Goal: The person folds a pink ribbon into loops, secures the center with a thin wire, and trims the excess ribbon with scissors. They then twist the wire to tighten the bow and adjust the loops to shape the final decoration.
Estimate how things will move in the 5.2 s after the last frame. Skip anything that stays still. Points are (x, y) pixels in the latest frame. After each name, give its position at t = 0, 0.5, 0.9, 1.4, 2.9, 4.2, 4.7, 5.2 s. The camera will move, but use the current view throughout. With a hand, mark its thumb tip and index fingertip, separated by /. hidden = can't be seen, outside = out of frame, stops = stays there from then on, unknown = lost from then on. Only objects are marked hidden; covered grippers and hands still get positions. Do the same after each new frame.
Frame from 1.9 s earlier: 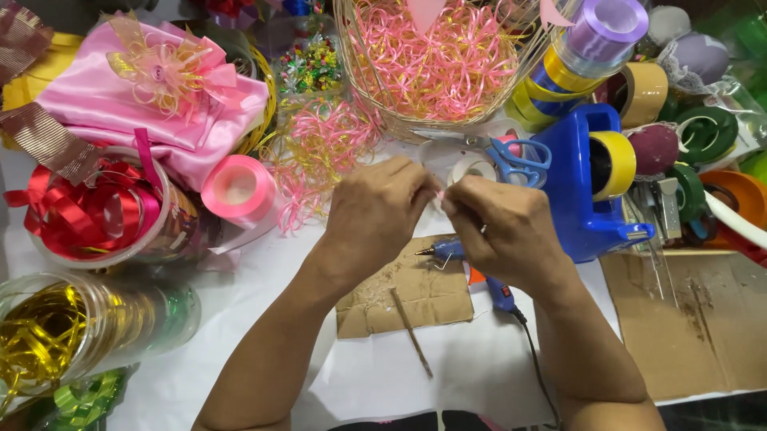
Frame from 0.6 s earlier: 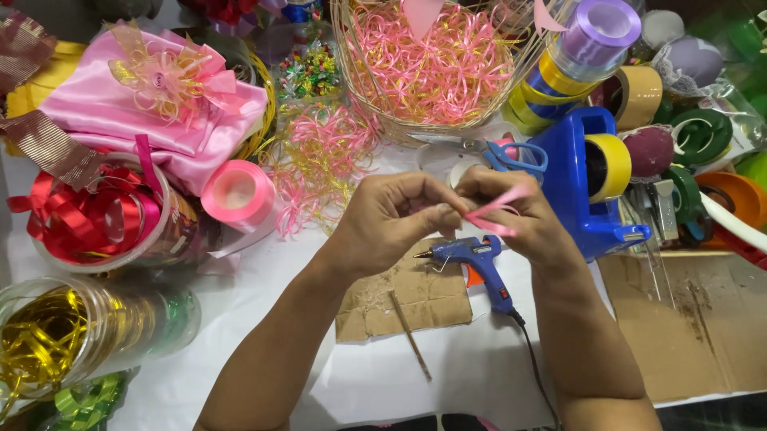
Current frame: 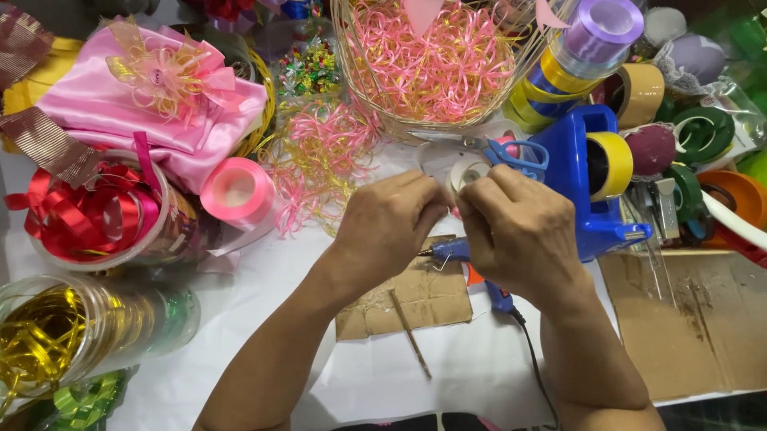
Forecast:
pink ribbon bow: (453, 211) (477, 181) (460, 163) (462, 168) (456, 186) (446, 252) (439, 272) (430, 275)
thin wire: hidden hidden hidden (453, 187) (450, 199) (442, 215) (448, 232) (448, 228)
left hand: (450, 203)/(441, 205) (456, 187)/(461, 175) (440, 174)/(443, 166) (446, 190)/(456, 184) (457, 194)/(463, 185) (442, 218)/(438, 207) (451, 238)/(448, 214) (444, 237)/(442, 219)
right hand: (465, 195)/(468, 202) (457, 195)/(454, 201) (456, 180)/(447, 185) (468, 178)/(462, 195) (471, 186)/(464, 198) (450, 212)/(445, 226) (466, 217)/(465, 237) (465, 221)/(470, 238)

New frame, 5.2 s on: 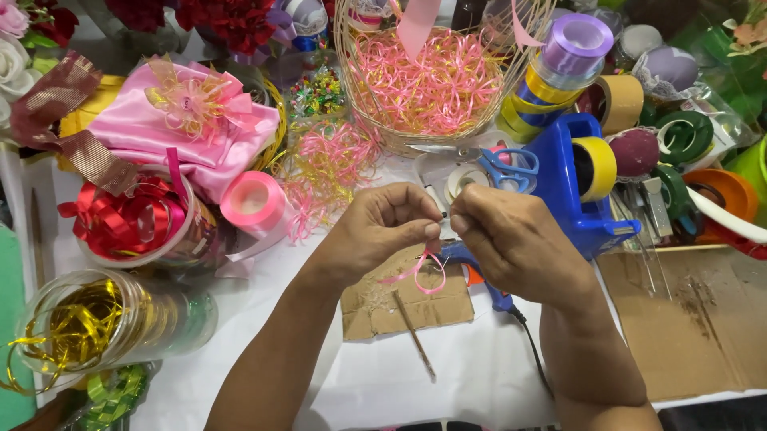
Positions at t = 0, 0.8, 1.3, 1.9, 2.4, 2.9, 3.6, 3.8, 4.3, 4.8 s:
pink ribbon bow: (425, 266) (398, 272) (408, 260) (416, 263) (377, 252) (336, 252) (342, 253) (342, 254) (341, 247) (366, 249)
blue-handled scissors: (487, 159) (487, 159) (487, 159) (477, 156) (483, 152) (518, 173) (452, 221) (444, 222) (462, 208) (490, 162)
thin wire: (441, 223) (429, 236) (430, 231) (428, 240) (391, 229) hidden hidden hidden hidden (374, 216)
left hand: (438, 232)/(436, 216) (421, 241)/(423, 226) (427, 230)/(427, 216) (433, 245)/(430, 228) (393, 232)/(393, 218) (321, 217)/(334, 215) (317, 218)/(336, 212) (316, 214)/(336, 210) (312, 216)/(338, 206) (371, 217)/(369, 203)
right hand: (455, 214)/(460, 230) (442, 223)/(432, 216) (442, 219)/(444, 230) (501, 158)/(496, 153) (505, 177)/(509, 160) (544, 205)/(574, 189) (504, 259)/(514, 238) (505, 254)/(509, 245) (514, 246)/(534, 251) (513, 192)/(516, 176)

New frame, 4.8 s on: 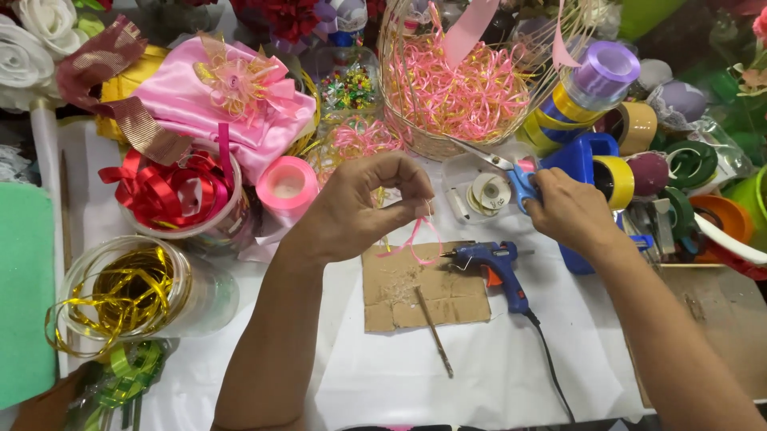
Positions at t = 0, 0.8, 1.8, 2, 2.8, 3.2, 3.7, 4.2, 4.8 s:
pink ribbon bow: (419, 239) (457, 232) (458, 196) (459, 200) (473, 216) (474, 223) (477, 219) (471, 211) (469, 214)
blue-handled scissors: (512, 171) (550, 150) stops
thin wire: (430, 208) (469, 207) hidden hidden hidden hidden hidden hidden (492, 210)
left hand: (426, 209)/(427, 195) (459, 211)/(470, 195) (462, 197)/(471, 181) (462, 195)/(471, 197) (480, 212)/(481, 211) (481, 215)/(484, 215) (482, 213)/(478, 216) (479, 208)/(475, 211) (481, 211)/(482, 210)
right hand: (532, 201)/(534, 187) (486, 216)/(475, 187) (488, 204)/(477, 212) (485, 211)/(486, 207) (509, 206)/(499, 217) (523, 188)/(514, 203) (497, 206)/(490, 213) (497, 208)/(493, 198) (495, 209)/(491, 203)

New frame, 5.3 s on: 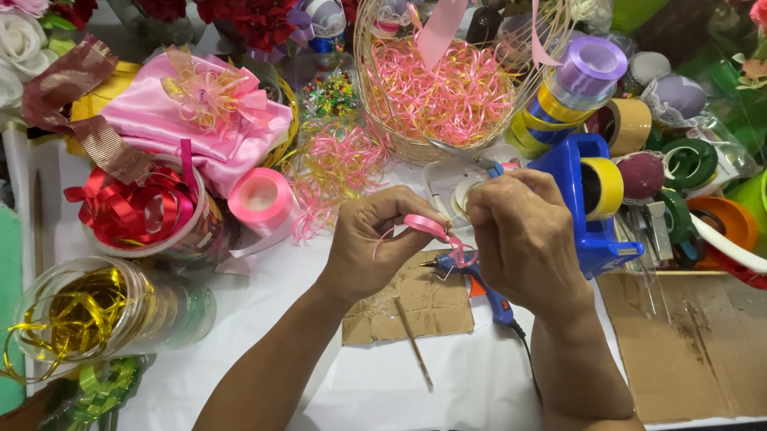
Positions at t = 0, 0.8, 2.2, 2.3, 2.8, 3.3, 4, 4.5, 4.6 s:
pink ribbon bow: (437, 235) (423, 219) (443, 207) (446, 209) (458, 211) (461, 207) (450, 205) (460, 206) (463, 203)
thin wire: (458, 227) (444, 208) (454, 208) (458, 209) (469, 209) (472, 204) (459, 205) (468, 198) (470, 197)
left hand: (440, 226)/(442, 225) (420, 207)/(432, 199) (415, 196)/(418, 203) (420, 201)/(429, 205) (451, 225)/(443, 200) (443, 211)/(445, 211) (444, 212)/(439, 208) (440, 211)/(435, 210) (440, 212)/(434, 212)
right hand: (486, 202)/(474, 211) (461, 206)/(462, 230) (478, 207)/(471, 221) (481, 203)/(471, 219) (486, 199)/(477, 214) (485, 196)/(476, 211) (466, 198)/(459, 213) (486, 189)/(478, 203) (491, 189)/(481, 202)

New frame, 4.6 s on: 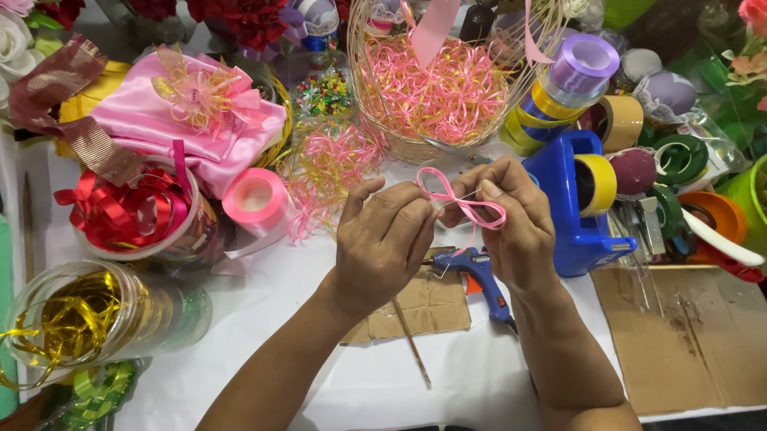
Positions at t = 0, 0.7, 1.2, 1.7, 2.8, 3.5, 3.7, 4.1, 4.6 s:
pink ribbon bow: (459, 201) (435, 202) (461, 230) (436, 238) (407, 233) (400, 181) (408, 181) (405, 180) (414, 205)
thin wire: (466, 195) (449, 198) (451, 210) (429, 211) (413, 219) hidden hidden hidden hidden
left hand: (437, 211)/(431, 211) (429, 205)/(443, 208) (440, 219)/(459, 209) (439, 227)/(458, 215) (405, 240)/(406, 211) (384, 200)/(402, 185) (389, 207)/(412, 196) (393, 206)/(411, 194) (404, 202)/(416, 197)
right hand: (487, 187)/(477, 200) (475, 201)/(467, 212) (486, 196)/(471, 210) (476, 211)/(467, 221) (431, 214)/(430, 224) (455, 203)/(434, 199) (407, 219)/(409, 212) (426, 206)/(422, 219) (426, 211)/(423, 226)

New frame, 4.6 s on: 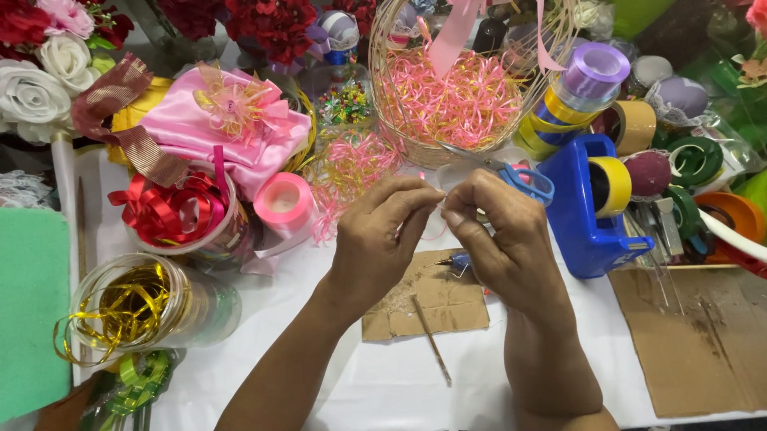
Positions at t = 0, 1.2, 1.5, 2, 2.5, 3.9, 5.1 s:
pink ribbon bow: (439, 201) (424, 210) (394, 208) (391, 204) (381, 240) (412, 209) (399, 190)
thin wire: hidden (426, 197) (416, 204) (418, 210) (408, 217) (417, 203) hidden
left hand: (429, 199)/(441, 194) (404, 192)/(415, 191) (394, 190)/(397, 187) (403, 195)/(398, 191) (403, 211)/(407, 197) (410, 212)/(403, 144) (390, 182)/(394, 177)
right hand: (451, 206)/(448, 220) (443, 203)/(432, 217) (437, 214)/(427, 229) (441, 219)/(432, 230) (416, 216)/(421, 231) (433, 192)/(422, 203) (444, 193)/(432, 189)

